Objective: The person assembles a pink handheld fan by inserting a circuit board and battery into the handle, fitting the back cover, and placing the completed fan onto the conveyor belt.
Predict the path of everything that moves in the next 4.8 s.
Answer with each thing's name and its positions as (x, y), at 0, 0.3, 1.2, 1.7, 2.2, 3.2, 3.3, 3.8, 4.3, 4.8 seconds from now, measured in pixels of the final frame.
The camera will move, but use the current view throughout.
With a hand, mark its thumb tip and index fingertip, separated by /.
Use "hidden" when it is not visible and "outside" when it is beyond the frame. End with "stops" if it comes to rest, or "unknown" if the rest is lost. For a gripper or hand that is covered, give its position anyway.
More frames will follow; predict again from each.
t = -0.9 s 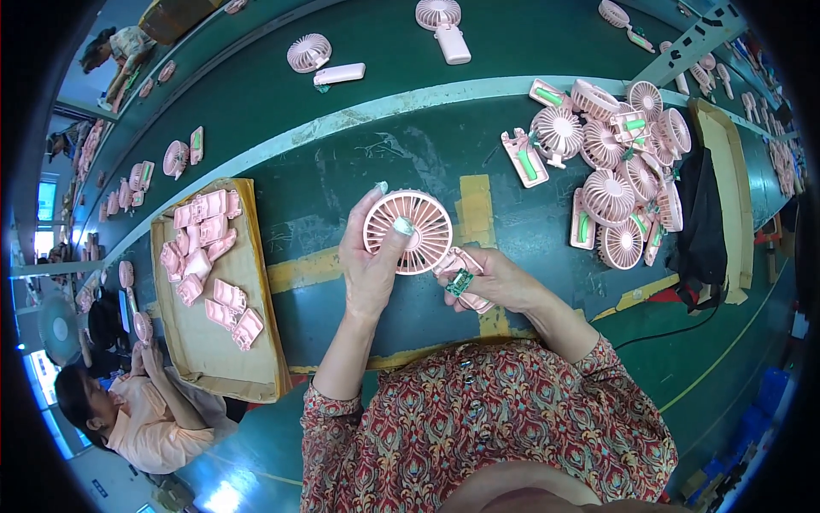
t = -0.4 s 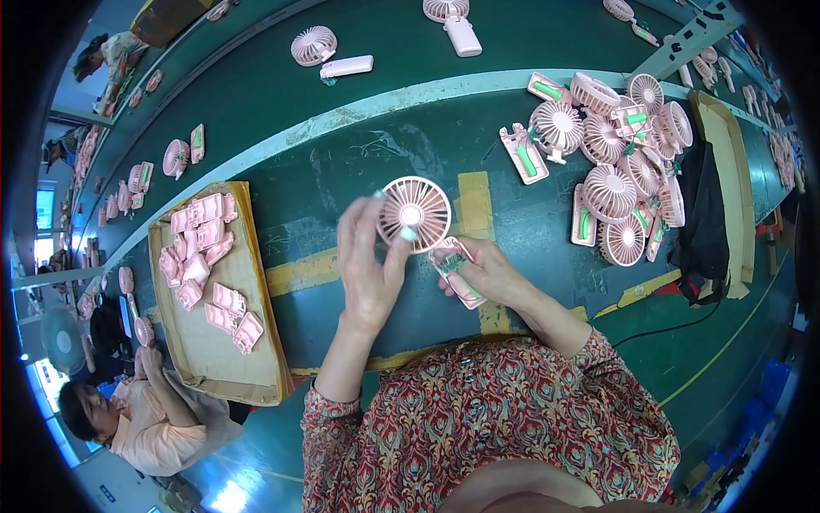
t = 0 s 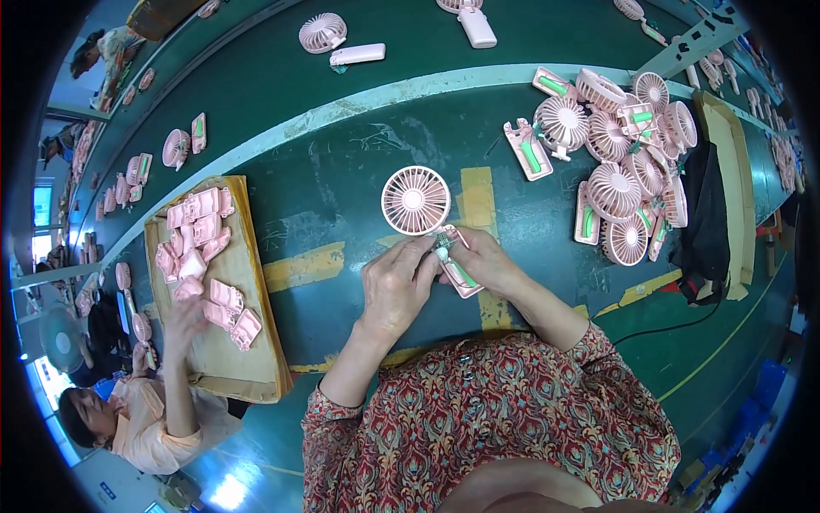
pink handheld fan: (432, 224) (432, 225) (429, 229) (428, 229) (428, 229) (427, 228) (429, 226) (431, 222) (446, 215) (432, 215)
pink handle cover: (246, 330) (246, 330) (246, 330) (246, 330) (246, 330) (246, 330) (246, 330) (246, 330) (241, 336) (234, 301)
left hand: (435, 256)/(431, 239) (426, 256)/(425, 248) (425, 261)/(423, 256) (427, 263)/(423, 256) (427, 264)/(423, 256) (433, 269)/(442, 249) (435, 273)/(442, 248) (433, 259)/(436, 231) (283, 316)/(274, 293) (257, 307)/(245, 291)
right hand: (445, 241)/(435, 247) (450, 235)/(435, 245) (451, 233)/(433, 244) (449, 235)/(434, 244) (450, 237)/(433, 242) (443, 262)/(429, 240) (444, 262)/(431, 240) (448, 236)/(433, 242) (463, 232)/(446, 234) (449, 230)/(431, 236)

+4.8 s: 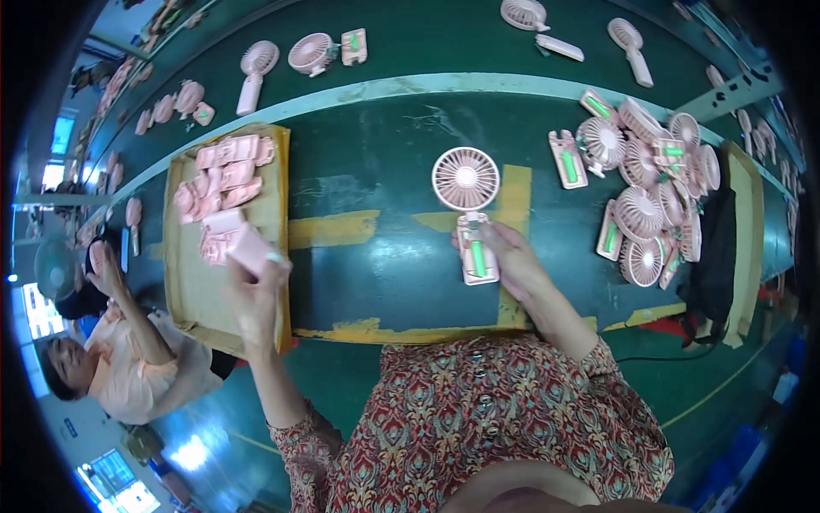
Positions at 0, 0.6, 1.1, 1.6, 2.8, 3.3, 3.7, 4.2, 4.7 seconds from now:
pink handheld fan: (470, 205) (468, 210) (469, 209) (470, 207) (459, 215) (459, 217) (458, 216) (458, 219) (459, 223)
pink handle cover: (254, 250) (409, 219) (409, 219) (409, 238) (456, 258) stops
left hand: (275, 262)/(265, 244) (463, 268)/(459, 266) (454, 256)/(454, 249) (384, 246)/(406, 211) (462, 283)/(440, 243) (462, 284)/(442, 245) (463, 283)/(441, 245) (461, 287)/(444, 247) (466, 291)/(445, 253)
right hand: (485, 222)/(465, 226) (480, 228)/(463, 230) (480, 227)/(462, 228) (479, 228)/(461, 228) (471, 262)/(454, 224) (471, 261)/(453, 224) (472, 260)/(454, 225) (468, 253)/(459, 224) (473, 251)/(460, 227)

